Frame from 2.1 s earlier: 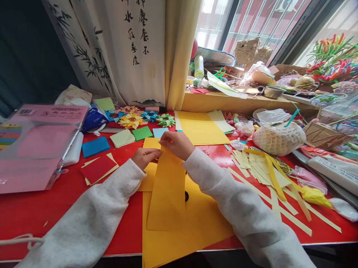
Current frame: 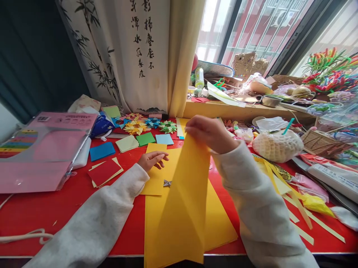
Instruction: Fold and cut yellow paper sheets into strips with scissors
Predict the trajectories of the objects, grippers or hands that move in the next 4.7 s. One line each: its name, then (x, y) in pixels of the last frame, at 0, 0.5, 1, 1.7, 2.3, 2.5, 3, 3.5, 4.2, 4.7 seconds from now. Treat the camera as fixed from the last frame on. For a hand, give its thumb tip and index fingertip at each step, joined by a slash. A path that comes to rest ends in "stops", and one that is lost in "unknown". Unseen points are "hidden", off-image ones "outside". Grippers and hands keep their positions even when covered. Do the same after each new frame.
creased yellow paper sheet: (185, 197) (164, 199) (160, 196) (178, 165) (218, 132) (231, 124) (218, 163) (173, 198) (173, 178) (200, 146)
left hand: (164, 155)/(168, 155) (165, 155)/(166, 155) (163, 153)/(162, 156) (168, 159)/(166, 163) (169, 164)/(169, 166) (167, 159)/(168, 162) (168, 159)/(170, 162) (165, 156)/(169, 154) (168, 159)/(171, 160) (173, 168)/(176, 169)
right hand: (187, 129)/(188, 131) (164, 151)/(166, 151) (162, 148)/(164, 150) (190, 125)/(192, 128) (248, 98)/(249, 99) (261, 94)/(261, 91) (234, 109)/(233, 114) (162, 153)/(163, 152) (177, 134)/(180, 138) (218, 111)/(217, 116)

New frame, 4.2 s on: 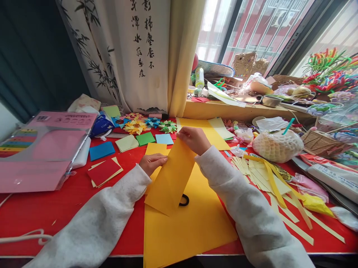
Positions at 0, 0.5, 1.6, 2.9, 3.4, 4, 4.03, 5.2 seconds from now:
creased yellow paper sheet: (172, 177) (200, 146) (165, 194) (198, 150) (225, 134) (175, 200) (173, 200) (177, 171)
left hand: (168, 158)/(171, 160) (173, 167)/(176, 169) (164, 155)/(166, 153) (171, 163)/(174, 163) (168, 160)/(171, 160) (167, 156)/(169, 158) (167, 156)/(169, 158) (168, 160)/(165, 164)
right hand: (177, 133)/(180, 138) (218, 111)/(217, 116) (163, 151)/(165, 152) (214, 116)/(215, 119) (235, 110)/(232, 113) (168, 150)/(169, 152) (167, 151)/(168, 152) (187, 131)/(188, 134)

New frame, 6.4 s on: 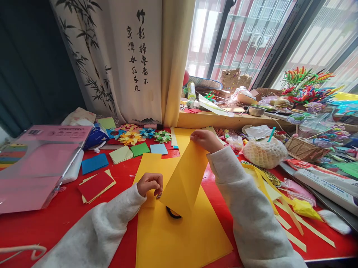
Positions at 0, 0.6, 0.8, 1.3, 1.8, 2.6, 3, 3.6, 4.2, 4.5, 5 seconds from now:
creased yellow paper sheet: (185, 179) (169, 215) (166, 215) (157, 212) (179, 176) (191, 193) (157, 214) (158, 201) (183, 171) (185, 172) (183, 183)
left hand: (159, 185)/(159, 190) (162, 168)/(160, 170) (161, 168)/(160, 168) (161, 167)/(156, 170) (166, 177)/(161, 180) (165, 190)/(163, 193) (161, 169)/(160, 170) (161, 168)/(160, 170) (167, 178)/(167, 181) (168, 184)/(168, 186) (161, 192)/(157, 199)
right hand: (191, 138)/(191, 140) (159, 165)/(161, 164) (158, 165)/(160, 166) (158, 158)/(160, 159) (186, 137)/(187, 140) (177, 156)/(179, 158) (157, 163)/(159, 164) (163, 153)/(165, 155) (193, 135)/(194, 139) (194, 136)/(195, 139) (182, 149)/(183, 153)

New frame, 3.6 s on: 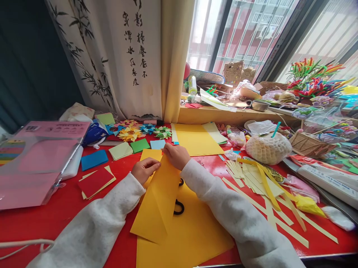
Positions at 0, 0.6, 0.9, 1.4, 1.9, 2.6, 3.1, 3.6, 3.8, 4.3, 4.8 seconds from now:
creased yellow paper sheet: (159, 197) (184, 167) (186, 169) (184, 179) (156, 208) (154, 208) (155, 210) (163, 197) (169, 182) (191, 154) (181, 144)
left hand: (161, 164)/(160, 166) (168, 174)/(168, 178) (168, 180)/(169, 182) (161, 189)/(157, 196) (159, 162)/(156, 159) (158, 162)/(157, 161) (159, 162)/(157, 164) (162, 165)/(160, 167) (165, 168)/(162, 170) (168, 176)/(166, 177) (165, 167)/(157, 148)
right hand: (163, 149)/(166, 151) (194, 130)/(196, 134) (195, 131)/(197, 135) (182, 145)/(184, 149) (156, 156)/(159, 158) (156, 158)/(158, 160) (156, 156)/(159, 158) (165, 146)/(168, 149) (177, 137)/(179, 141) (209, 120)/(210, 124) (183, 126)/(187, 130)

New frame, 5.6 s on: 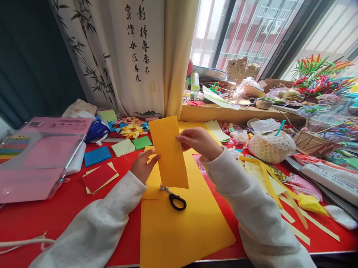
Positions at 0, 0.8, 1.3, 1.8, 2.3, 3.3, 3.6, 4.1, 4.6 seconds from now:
creased yellow paper sheet: (169, 153) (170, 146) (171, 156) (200, 136) (244, 105) (184, 220) (186, 225) (187, 223) (183, 220)
black-handled scissors: (172, 195) (172, 195) (172, 195) (174, 193) (182, 199) (137, 160) stops
left hand: (160, 155)/(158, 150) (147, 146)/(148, 142) (139, 140)/(151, 143) (174, 203)/(178, 185) (181, 203)/(181, 191) (136, 156)/(134, 154) (176, 177)/(173, 168) (182, 184)/(181, 186) (182, 187)/(183, 190)
right hand: (177, 137)/(179, 143) (190, 126)/(197, 131) (190, 136)/(192, 137) unknown

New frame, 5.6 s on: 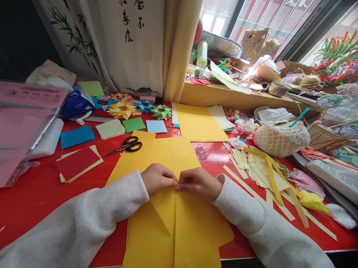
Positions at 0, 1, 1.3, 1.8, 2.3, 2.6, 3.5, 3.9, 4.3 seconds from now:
creased yellow paper sheet: (176, 223) (177, 225) (178, 224) (179, 211) (185, 206) (186, 206) (189, 205) stops
left hand: (176, 183)/(177, 186) (177, 181)/(177, 185) (176, 178)/(177, 183) (172, 178)/(174, 160) (172, 181)/(174, 164) stops
right hand: (176, 189)/(182, 189) (177, 187)/(181, 188) (178, 183)/(182, 183) (185, 178)/(186, 154) (180, 179)/(180, 159) (179, 178)/(180, 160) (182, 175)/(181, 156) (181, 179)/(178, 161) unknown

